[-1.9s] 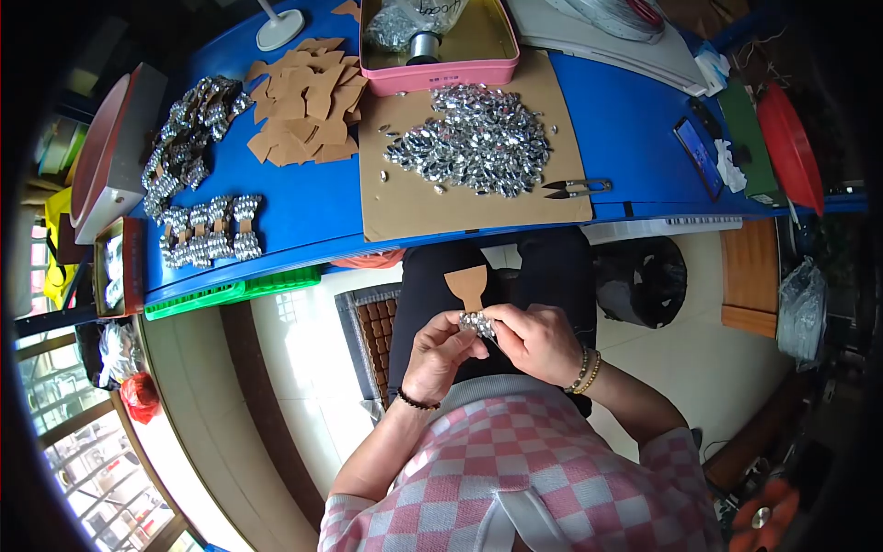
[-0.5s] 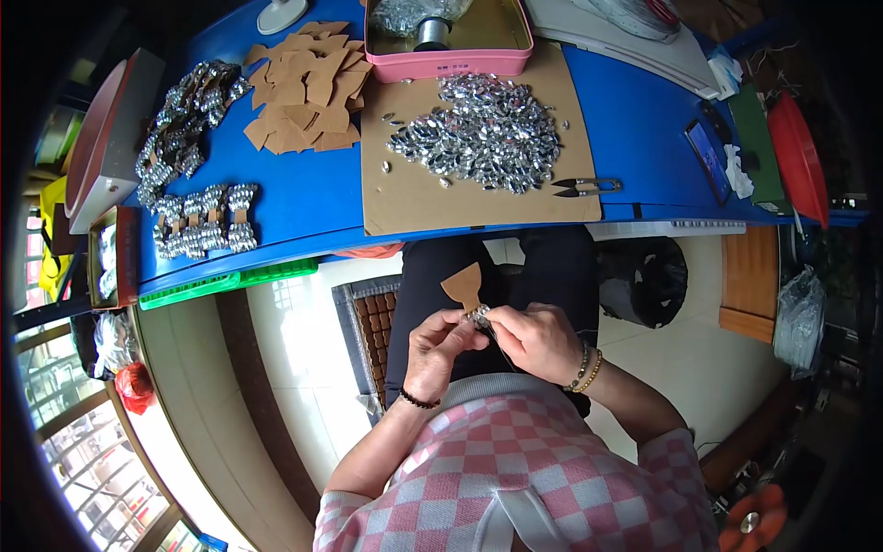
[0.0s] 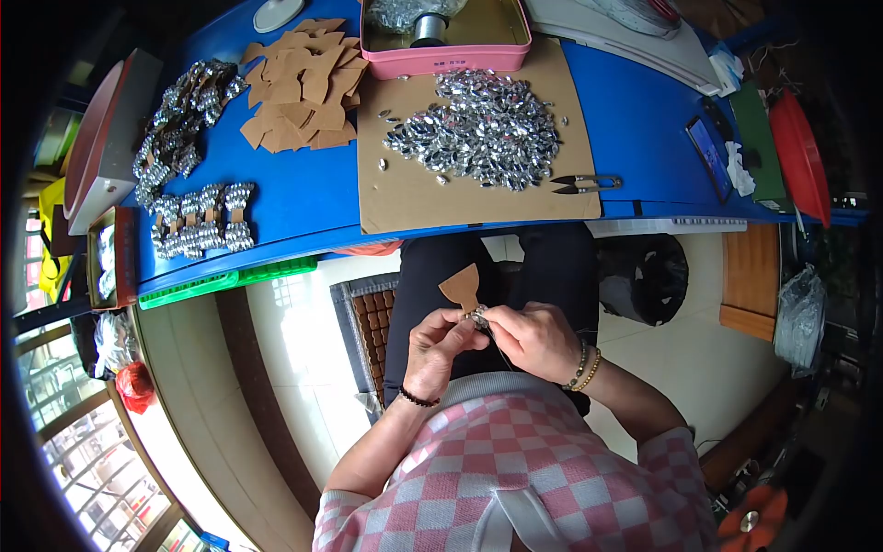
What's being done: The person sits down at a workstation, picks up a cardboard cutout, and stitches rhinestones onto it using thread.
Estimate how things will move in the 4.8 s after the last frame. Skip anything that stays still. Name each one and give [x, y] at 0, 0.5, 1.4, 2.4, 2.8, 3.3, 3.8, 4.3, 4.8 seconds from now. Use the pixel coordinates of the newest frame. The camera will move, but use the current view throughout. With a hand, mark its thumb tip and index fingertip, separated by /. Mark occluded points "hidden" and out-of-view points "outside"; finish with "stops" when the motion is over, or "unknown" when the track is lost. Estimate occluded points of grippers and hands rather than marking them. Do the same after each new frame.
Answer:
brown cutout with rhinestones: [468, 299] [468, 302] [468, 306] [497, 338] [498, 340] [496, 320] [448, 304] [502, 365] [495, 369]
needle and thin thread: hidden hidden hidden [505, 346] [505, 350] [519, 361] [515, 342] [509, 322] [503, 300]
left hand: [465, 322]/[470, 316] [466, 324]/[467, 316] [473, 323]/[466, 315] [486, 343]/[488, 333] [490, 344]/[487, 335] [488, 342]/[492, 334] [443, 324]/[447, 319] [479, 358]/[482, 349] [474, 362]/[471, 361]

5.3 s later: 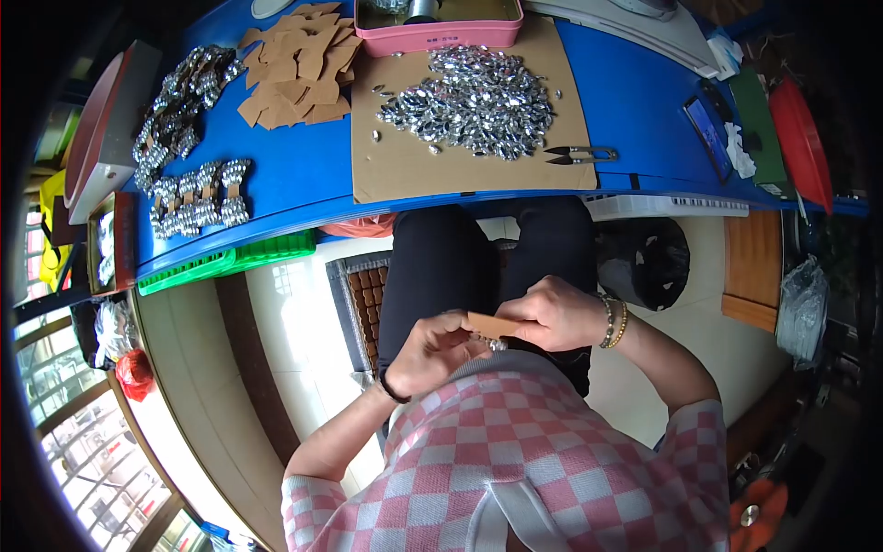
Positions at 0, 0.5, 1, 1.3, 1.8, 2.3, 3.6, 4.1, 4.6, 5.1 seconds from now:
brown cutout with rhinestones: [491, 330] [493, 343] [494, 336] [493, 332] [497, 300] [480, 279] [449, 261] [449, 259] [470, 279] [487, 318]
left hand: [478, 347]/[486, 333] [477, 354]/[492, 350] [473, 351]/[491, 345] [473, 345]/[491, 342] [483, 319]/[491, 321] [474, 304]/[480, 304] [450, 286]/[444, 280] [448, 286]/[440, 280] [456, 295]/[455, 283] [476, 316]/[477, 306]
right hand: [508, 331]/[505, 326] [505, 346]/[501, 347] [511, 344]/[505, 342] [505, 342]/[503, 337] [518, 307]/[512, 286] [494, 335]/[495, 328] [476, 282]/[479, 278] [471, 286]/[467, 280] [488, 268]/[489, 266] [478, 281]/[477, 284]

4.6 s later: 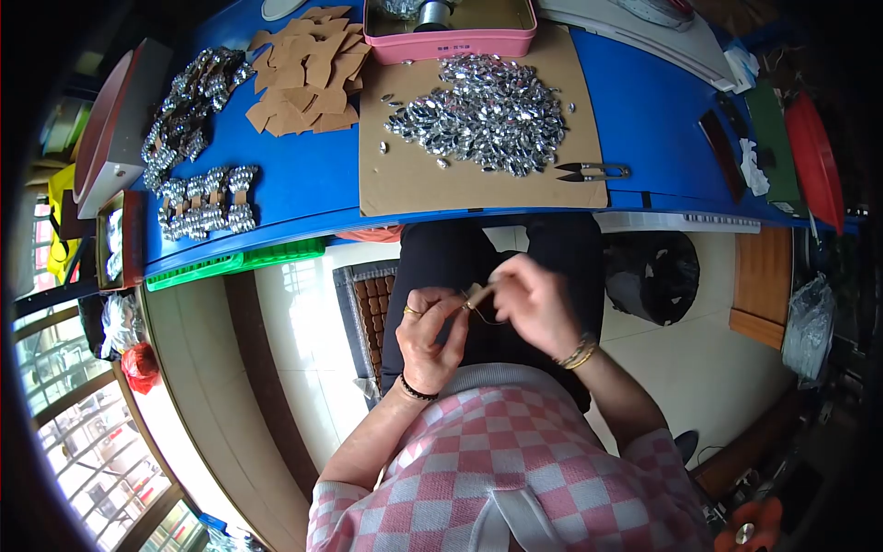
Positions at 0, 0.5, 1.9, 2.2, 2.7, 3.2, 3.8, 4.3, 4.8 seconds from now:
brown cutout with rhinestones: [475, 297] [490, 336] [506, 357] [502, 360] [514, 359] [510, 350] [507, 327] [510, 315] [402, 280]
left hand: [460, 312]/[459, 301] [479, 333]/[480, 324] [476, 352]/[482, 345] [473, 356]/[478, 349] [484, 362]/[488, 351] [481, 358]/[491, 352] [482, 337]/[487, 335] [483, 337]/[482, 332] [386, 302]/[384, 293]
right hand: [493, 287]/[494, 284] [483, 298]/[481, 300] [511, 354]/[511, 349] [510, 356]/[508, 351] [520, 357]/[510, 351] [513, 358]/[498, 351] [541, 313]/[536, 302] [529, 345]/[533, 344] [637, 281]/[639, 279]

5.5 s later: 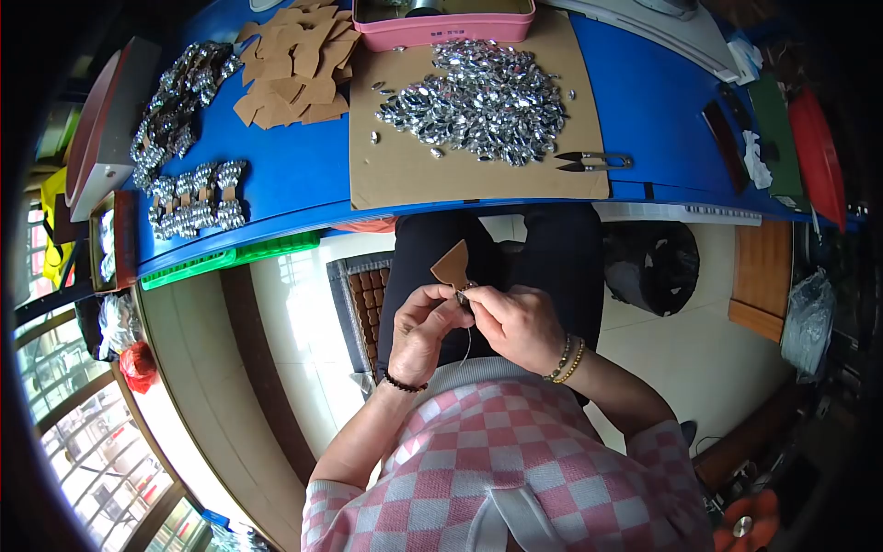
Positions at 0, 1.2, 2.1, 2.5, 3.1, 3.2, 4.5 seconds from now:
brown cutout with rhinestones: [455, 277] [466, 275] [497, 314] [450, 305] [428, 328] [424, 341] [394, 302]
needle and thin thread: [468, 341] hidden [485, 292] [529, 296] [564, 316] [568, 328] hidden
left hand: [448, 300]/[454, 290] [460, 303]/[453, 300] [477, 324]/[476, 318] [427, 318]/[430, 313] [394, 321]/[407, 328] [396, 329]/[407, 337] [391, 317]/[381, 302]
right hand: [478, 304]/[473, 297] [474, 305]/[475, 301] [493, 275]/[484, 275] [647, 249]/[639, 245] [713, 284]/[708, 283] [712, 283]/[705, 283] [619, 276]/[616, 276]

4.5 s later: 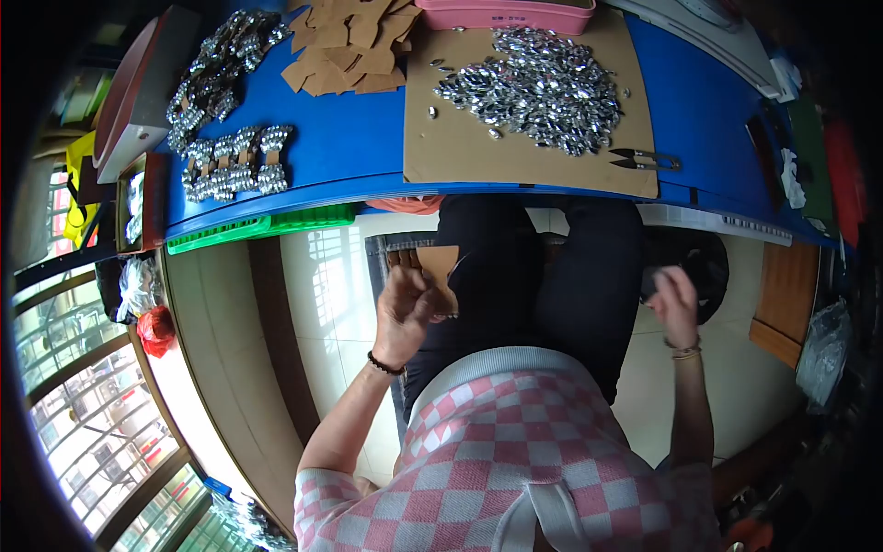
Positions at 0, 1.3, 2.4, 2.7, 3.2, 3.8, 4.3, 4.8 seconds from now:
brown cutout with rhinestones: [439, 280] hidden [492, 294] [492, 288] [502, 282] [456, 258] [489, 264] [489, 269]
needle and thin thread: hidden hidden [507, 280] [502, 275] [493, 265] [482, 254] [499, 288] [499, 270]
right hand: [659, 277]/[656, 277] [512, 314]/[507, 307] [506, 322]/[506, 305] [520, 314]/[521, 304] [563, 262]/[561, 269] [653, 257]/[648, 257] [496, 275]/[496, 281] [504, 271]/[503, 271]

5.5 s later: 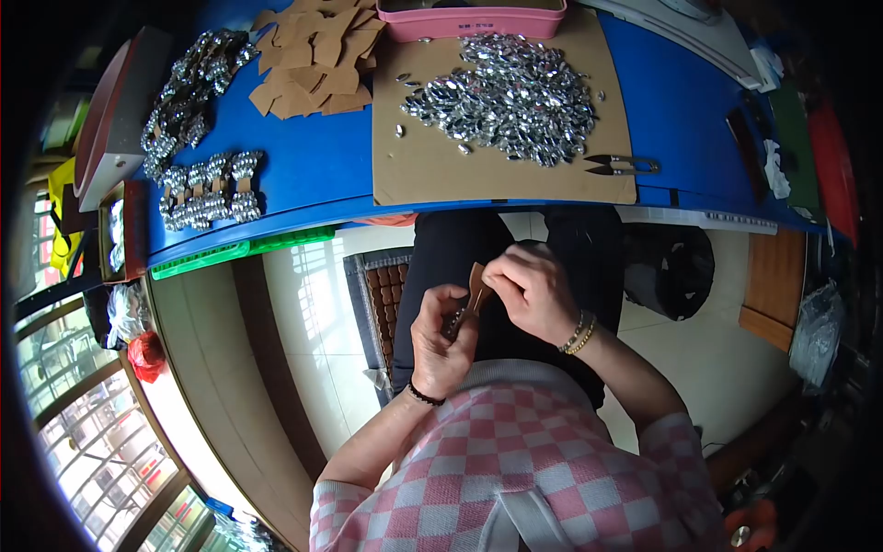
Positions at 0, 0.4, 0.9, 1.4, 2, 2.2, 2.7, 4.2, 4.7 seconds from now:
brown cutout with rhinestones: [469, 299] [478, 292] [482, 298] [421, 292] [404, 284] [434, 282] [468, 290] [485, 297] [407, 299]
needle and thin thread: [479, 295] [504, 292] [486, 303] [549, 280] [549, 300] [491, 331] [489, 328] hidden [566, 300]
left hand: [471, 320]/[464, 295] [473, 314]/[464, 299] [484, 317]/[477, 317] [404, 309]/[405, 309] [408, 308]/[408, 302] [430, 308]/[435, 294] [465, 322]/[470, 303] [490, 324]/[494, 322] [410, 320]/[415, 318]
right hand: [494, 285]/[500, 289] [493, 337]/[499, 340] [495, 311]/[499, 311] [705, 236]/[695, 232] [697, 281]/[692, 280] [642, 284]/[640, 282] [480, 319]/[480, 320] [517, 307]/[519, 296] [766, 253]/[759, 252]

